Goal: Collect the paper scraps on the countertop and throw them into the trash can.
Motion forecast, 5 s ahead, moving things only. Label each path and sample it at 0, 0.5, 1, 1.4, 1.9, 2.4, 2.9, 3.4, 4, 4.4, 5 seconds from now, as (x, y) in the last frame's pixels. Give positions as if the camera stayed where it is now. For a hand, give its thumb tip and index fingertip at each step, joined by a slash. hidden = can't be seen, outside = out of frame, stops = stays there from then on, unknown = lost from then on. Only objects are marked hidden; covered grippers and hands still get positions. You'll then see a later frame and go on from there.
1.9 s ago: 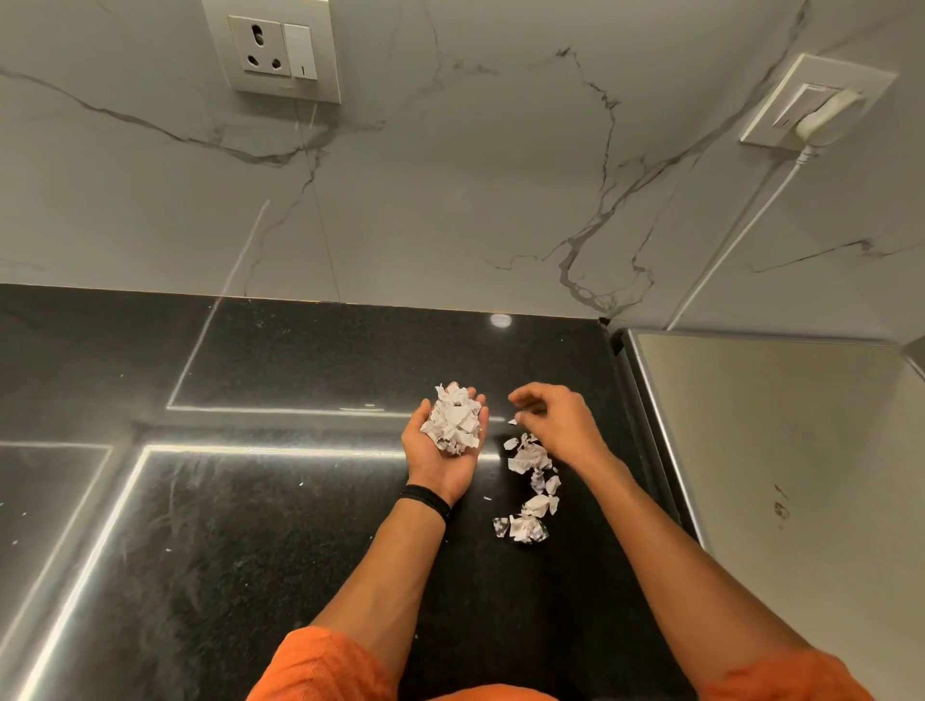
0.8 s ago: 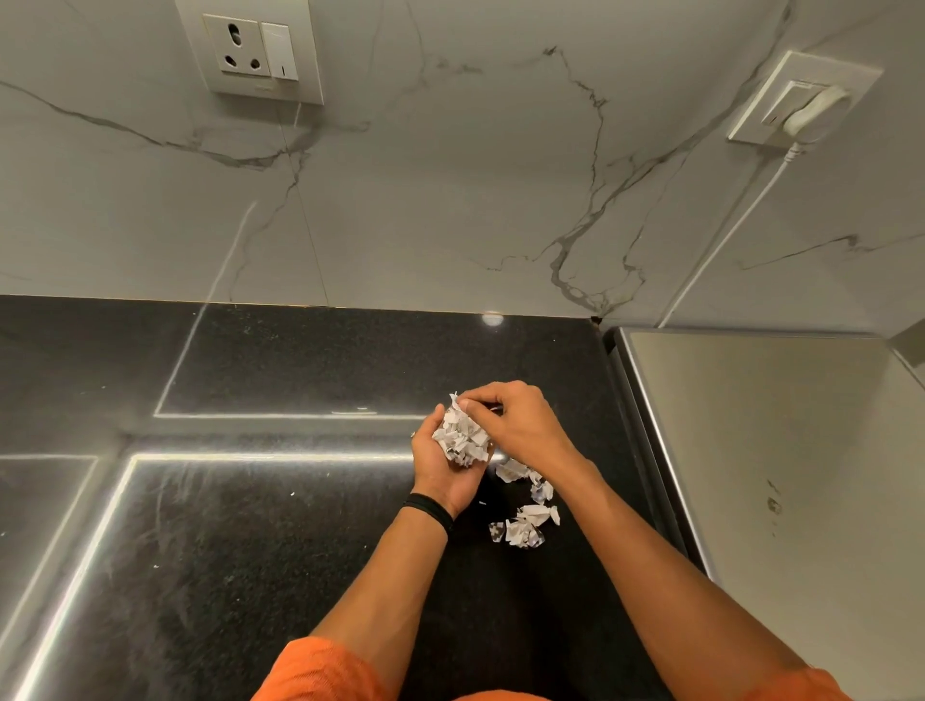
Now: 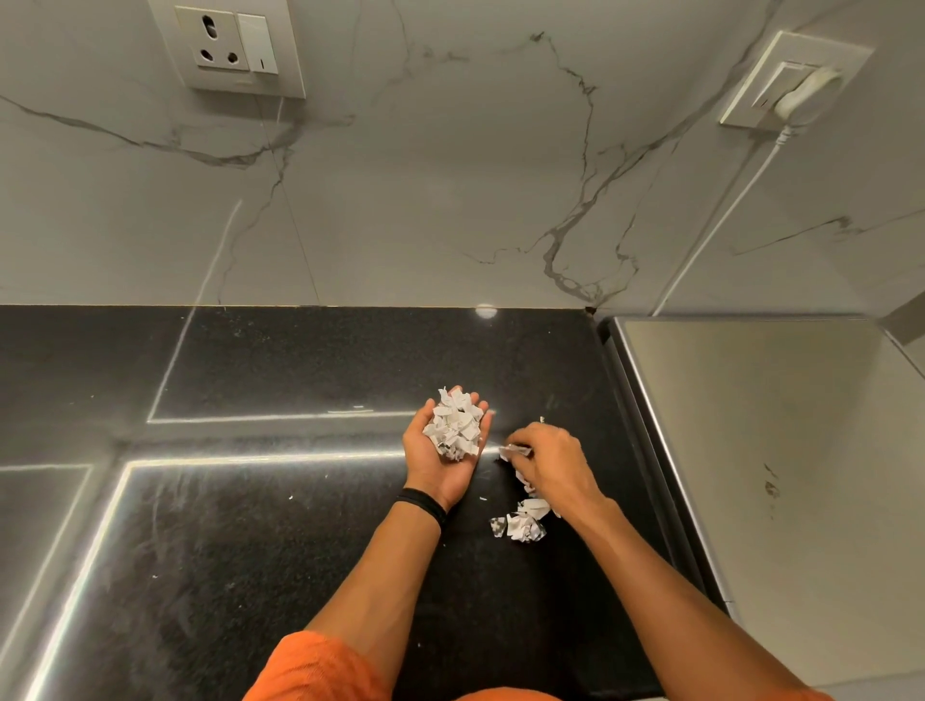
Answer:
large bunch of white paper scraps: (454, 423) (457, 423) (457, 417) (451, 420) (454, 425) (463, 429) (463, 437) (469, 449) (482, 443) (452, 459) (458, 504)
crumpled white paper scrap: (515, 452) (462, 419) hidden hidden hidden hidden hidden hidden hidden hidden hidden
crumpled printed paper clump: (525, 528) (525, 528) (525, 528) (525, 528) (525, 528) (525, 528) (525, 528) (525, 528) (525, 528) (525, 528) (543, 486)
left hand: (439, 403)/(465, 395) (446, 401)/(474, 395) (442, 399)/(467, 388) (436, 400)/(461, 389) (439, 403)/(466, 394) (447, 408)/(473, 399) (448, 416)/(474, 404) (452, 428)/(477, 414) (467, 423)/(488, 407) (436, 439)/(457, 418) (441, 486)/(456, 462)
right hand: (508, 452)/(506, 444) (459, 431)/(445, 402) (537, 421)/(530, 393) (502, 455)/(507, 427) (506, 423)/(501, 412) (486, 405)/(486, 396) (509, 494)/(510, 451) (523, 431)/(519, 421) (512, 410)/(497, 402) (528, 485)/(522, 466) (534, 491)/(520, 476)

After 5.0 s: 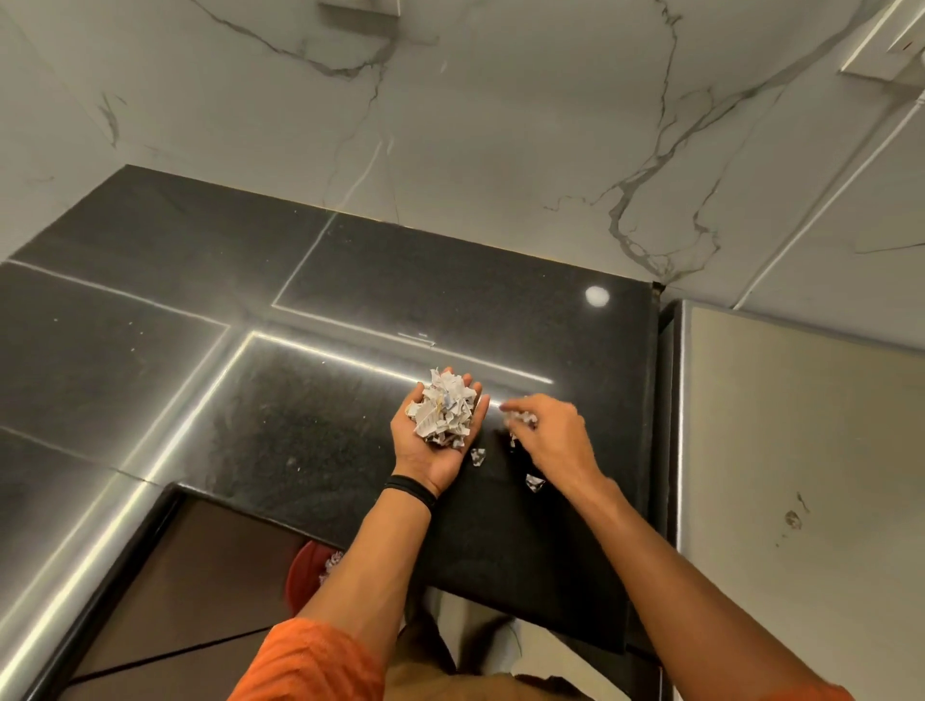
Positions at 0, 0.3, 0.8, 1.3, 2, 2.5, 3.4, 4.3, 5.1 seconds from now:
large bunch of white paper scraps: (444, 409) (459, 420) (450, 399) (443, 399) (444, 404) (429, 405) (424, 407) (294, 470) (295, 596)
crumpled printed paper clump: (523, 419) (488, 385) hidden hidden hidden hidden hidden hidden hidden
left hand: (431, 386)/(456, 376) (447, 394)/(482, 385) (433, 373)/(459, 367) (428, 370)/(460, 365) (429, 374)/(461, 371) (415, 377)/(448, 373) (412, 379)/(449, 377) (279, 451)/(309, 435) (278, 595)/(300, 579)
right hand: (511, 417)/(504, 402) (461, 383)/(457, 366) (494, 371)/(479, 361) (507, 467)/(525, 424) (522, 440)/(521, 427) (455, 456)/(473, 444) (436, 377)/(427, 366) (275, 447)/(282, 426) (298, 585)/(300, 577)

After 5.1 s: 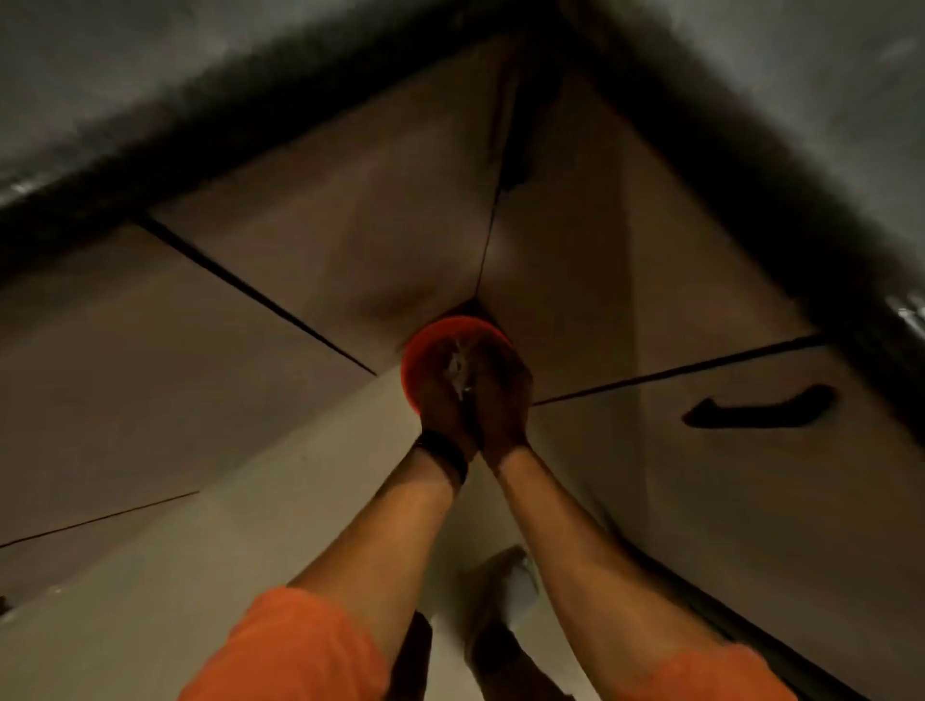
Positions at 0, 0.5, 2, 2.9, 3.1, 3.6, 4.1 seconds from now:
right hand: (478, 360)/(479, 352) (473, 366)/(467, 366) outside outside outside outside outside

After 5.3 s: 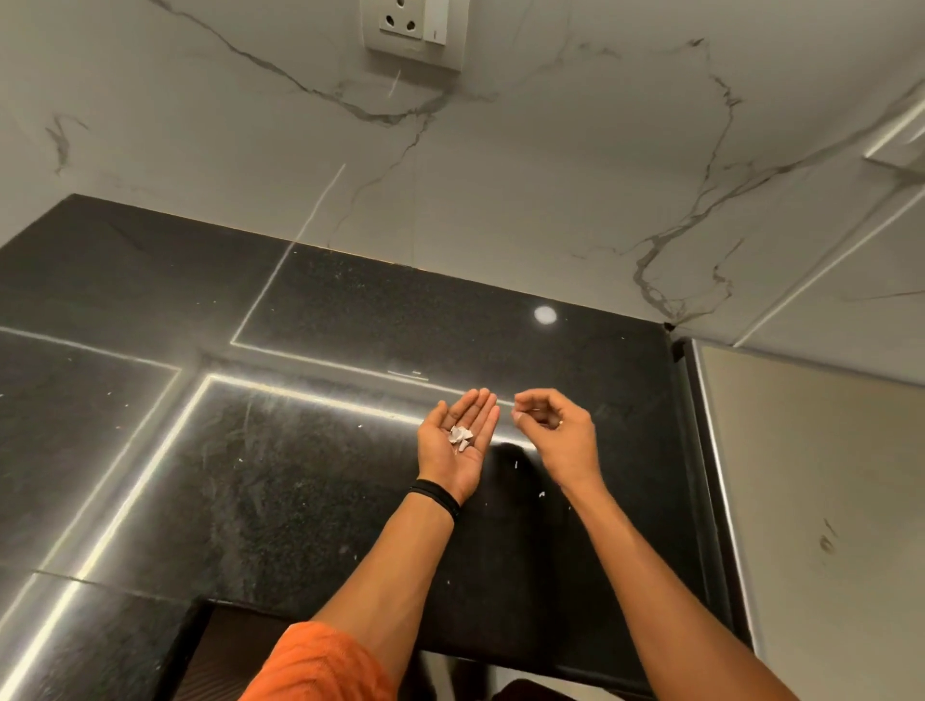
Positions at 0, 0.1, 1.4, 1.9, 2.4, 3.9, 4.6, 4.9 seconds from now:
small bunch of white paper bits: (461, 437) (465, 441) (505, 460) (487, 464) (501, 475) (487, 512) (491, 547) (469, 553)
left hand: (450, 404)/(482, 399) (454, 408)/(488, 404) (495, 426)/(529, 422) (480, 429)/(514, 428) (492, 440)/(526, 441) (468, 478)/(499, 461) (466, 515)/(501, 492) (441, 525)/(476, 500)
right hand: (518, 419)/(517, 402) (530, 446)/(525, 427) (542, 450)/(543, 430) (538, 502)/(536, 470) (528, 458)/(522, 440) (587, 494)/(584, 477) (507, 547)/(505, 535) (483, 566)/(473, 546)

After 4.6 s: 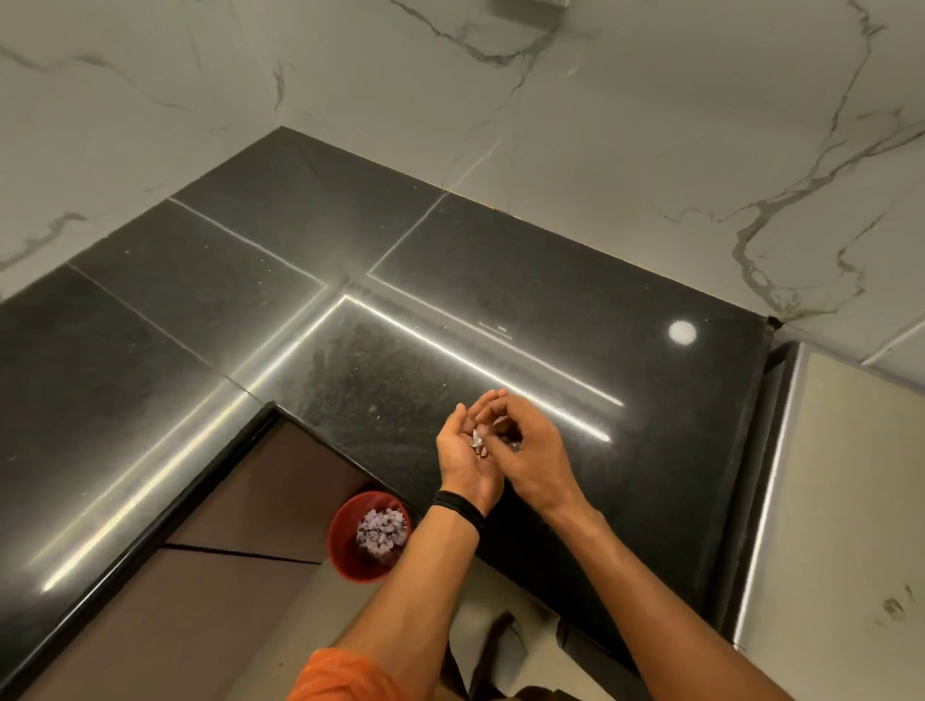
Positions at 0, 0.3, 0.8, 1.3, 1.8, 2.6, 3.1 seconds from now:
small bunch of white paper bits: (478, 441) (457, 438) (370, 445) (325, 439) (292, 451) (272, 468) (288, 541)
left hand: (465, 408)/(501, 398) (442, 408)/(475, 395) (352, 411)/(382, 398) (310, 406)/(339, 392) (275, 417)/(306, 403) (255, 436)/(284, 421) (268, 523)/(290, 504)
right hand: (484, 434)/(482, 420) (459, 442)/(452, 419) (460, 384)/(454, 361) (430, 398)/(422, 364) (368, 422)/(356, 387) (263, 458)/(262, 444) (305, 516)/(296, 505)

